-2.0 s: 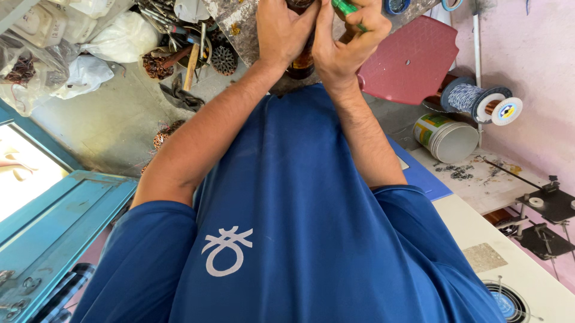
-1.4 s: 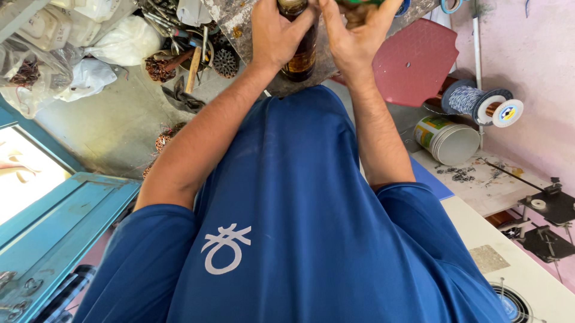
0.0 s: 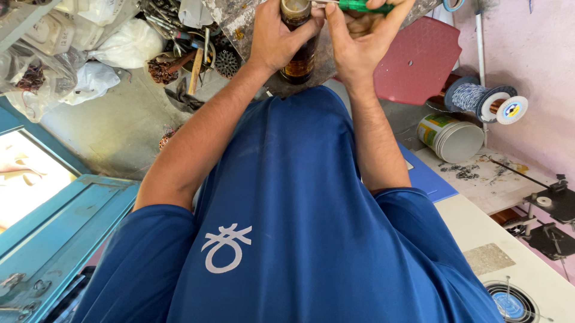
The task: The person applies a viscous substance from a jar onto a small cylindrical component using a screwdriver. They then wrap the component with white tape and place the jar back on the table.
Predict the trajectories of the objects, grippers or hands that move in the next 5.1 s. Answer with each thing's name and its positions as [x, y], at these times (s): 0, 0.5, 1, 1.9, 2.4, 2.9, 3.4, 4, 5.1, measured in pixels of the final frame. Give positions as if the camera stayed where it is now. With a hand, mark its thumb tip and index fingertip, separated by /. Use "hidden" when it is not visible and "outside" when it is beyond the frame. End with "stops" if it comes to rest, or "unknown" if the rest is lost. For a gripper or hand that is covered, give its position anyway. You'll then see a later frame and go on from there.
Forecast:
green-handled screwdriver: [350, 4] [340, 11] [343, 14] [343, 15] [352, 21] [349, 15] [356, 24] [350, 17] [344, 38]
left hand: [320, 21]/[311, 5] [318, 22]/[309, 4] [319, 22]/[307, 4] [313, 36]/[307, 12] [315, 32]/[303, 10] [323, 36]/[313, 10] [324, 43]/[313, 19] [324, 41]/[315, 16] [319, 66]/[317, 35]
right hand: [332, 8]/outside [326, 10]/[364, 12] [326, 11]/[363, 19] [329, 16]/outside [335, 19]/[377, 21] [332, 16]/[372, 14] [337, 24]/[380, 20] [334, 19]/[376, 13] [328, 41]/[373, 29]

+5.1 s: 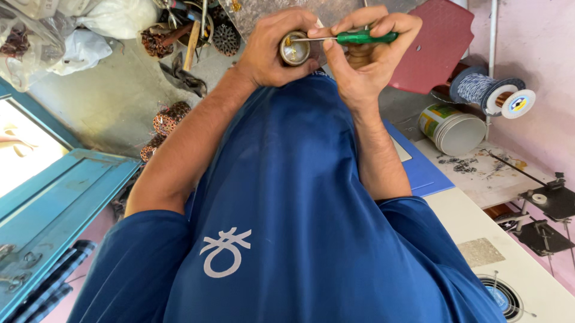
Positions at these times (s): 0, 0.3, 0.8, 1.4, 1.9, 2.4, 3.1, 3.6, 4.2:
brown glass bottle: [295, 51] [296, 59] [297, 62] [294, 63] [292, 61] [296, 60] [272, 75] [271, 82] [270, 86]
green-handled screwdriver: [344, 38] [344, 30] [337, 29] [335, 26] [332, 36] [347, 30] [288, 75] [296, 76] [289, 81]
left hand: [316, 64]/[315, 30] [314, 70]/[317, 30] [315, 73]/[312, 33] [313, 73]/[308, 39] [309, 72]/[309, 34] [310, 73]/[310, 36] [290, 100]/[285, 51] [290, 105]/[285, 58] [288, 109]/[283, 63]
right hand: [327, 39]/[376, 30] [322, 39]/[366, 15] [319, 38]/[325, 29] [316, 33]/outside [322, 43]/[363, 22] [338, 40]/[383, 4] [311, 58]/[332, 33] [315, 62]/[348, 30] [309, 73]/[337, 45]

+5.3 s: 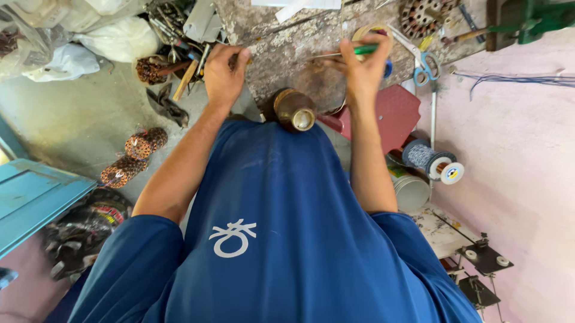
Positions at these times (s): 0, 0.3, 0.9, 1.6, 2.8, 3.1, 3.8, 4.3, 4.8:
green-handled screwdriver: [354, 52] [304, 61] [310, 53] stops
white tape strip: hidden outside outside [356, 33] [334, 32] [340, 41] [374, 42] [412, 40] [366, 56]
small amber cylindrical component: [240, 60] [239, 59] hidden hidden [290, 37] [297, 46] hidden hidden [311, 5]
left hand: [250, 51]/[243, 51] [252, 61]/[246, 47] [239, 65]/[240, 54] [251, 61]/[249, 56] [297, 49]/[299, 24] [294, 40]/[302, 27] [288, 15]/[298, 12] [294, 9]/outside [304, 8]/outside
right hand: [344, 46]/[362, 40] [309, 23]/[313, 17] outside [386, 24]/[391, 19] [343, 48]/[347, 40] [374, 34]/[376, 25] [434, 26]/[439, 31] [457, 27]/[463, 26] [368, 65]/[371, 57]

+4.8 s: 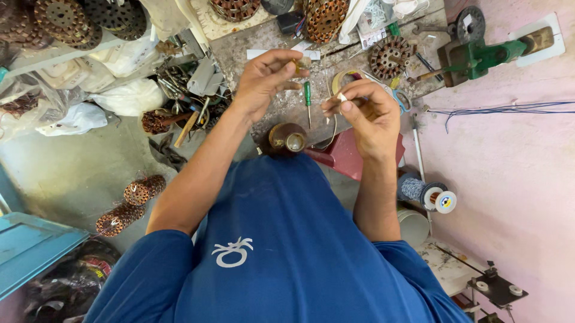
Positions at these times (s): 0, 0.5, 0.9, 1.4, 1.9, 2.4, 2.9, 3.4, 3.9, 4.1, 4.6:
white tape strip: [341, 98] [316, 116] [323, 116] [325, 110] [324, 111] [323, 106] [316, 113] [331, 98] [321, 108] [311, 108] [312, 111]
small amber cylindrical component: [297, 66] [313, 109] [316, 118] [315, 117] [316, 115] [317, 111] [324, 109] [332, 106] [318, 115] hidden hidden
left hand: [292, 68]/[298, 57] [313, 111]/[321, 101] [315, 122]/[323, 110] [311, 120]/[311, 112] [308, 116]/[313, 113] [309, 116]/[314, 110] [312, 122]/[315, 110] [317, 130]/[308, 111] [313, 122]/[316, 114] [308, 123]/[312, 121] [302, 127]/[300, 96]
right hand: [344, 104]/[346, 99] [348, 95]/[348, 89] [357, 91]/[357, 85] [367, 92]/[368, 88] [327, 114]/[331, 95] [320, 114]/[328, 107] [316, 122]/[317, 115] [333, 106]/[336, 99] [318, 123]/[327, 112] [308, 131]/[316, 112] [322, 119]/[322, 102]

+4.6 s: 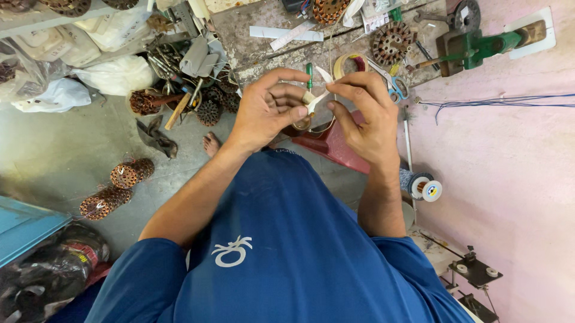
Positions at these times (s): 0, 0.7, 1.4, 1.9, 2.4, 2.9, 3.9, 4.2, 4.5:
white tape strip: [320, 94] [315, 106] [307, 103] [315, 102] [323, 102] [318, 109] [338, 114] [327, 112] [323, 101]
left hand: [308, 112]/[307, 78] [310, 106]/[313, 97] [294, 88]/[295, 81] [303, 100]/[303, 91] [320, 112]/[319, 95] [307, 121]/[315, 89] [319, 132]/[323, 120] [316, 128]/[310, 68] [316, 120]/[301, 66]
right hand: [330, 104]/[332, 84] [314, 114]/[320, 105] [310, 119]/[313, 115] [320, 112]/[326, 111] [328, 104]/[332, 102] [330, 108]/[328, 99] [347, 115]/[345, 110] [335, 112]/[332, 107] [338, 99]/[336, 98]

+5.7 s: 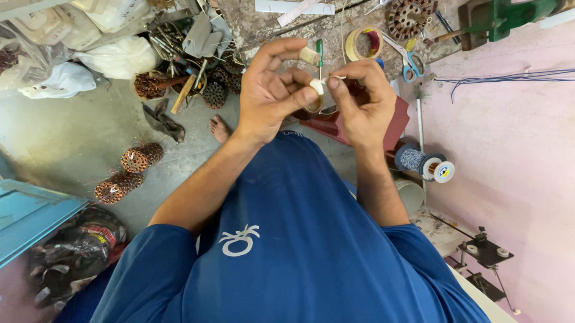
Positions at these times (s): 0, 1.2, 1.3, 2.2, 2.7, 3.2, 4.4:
white tape strip: [320, 85] [321, 83] [321, 82] [293, 88] [270, 92] [273, 102] [278, 105]
small amber cylindrical component: hidden [309, 80] [308, 80] [291, 87] hidden hidden hidden
left hand: [314, 92]/[300, 43] [305, 81]/[277, 38] [304, 80]/[276, 37] [287, 87]/[259, 48] [271, 94]/[244, 63] [272, 103]/[248, 68] [270, 106]/[266, 99]
right hand: [331, 80]/[337, 77] [318, 97]/[342, 77] [324, 102]/[357, 75] [308, 95]/[308, 96] [287, 108]/[277, 104] [294, 108]/[288, 103] [280, 91]/[283, 87]

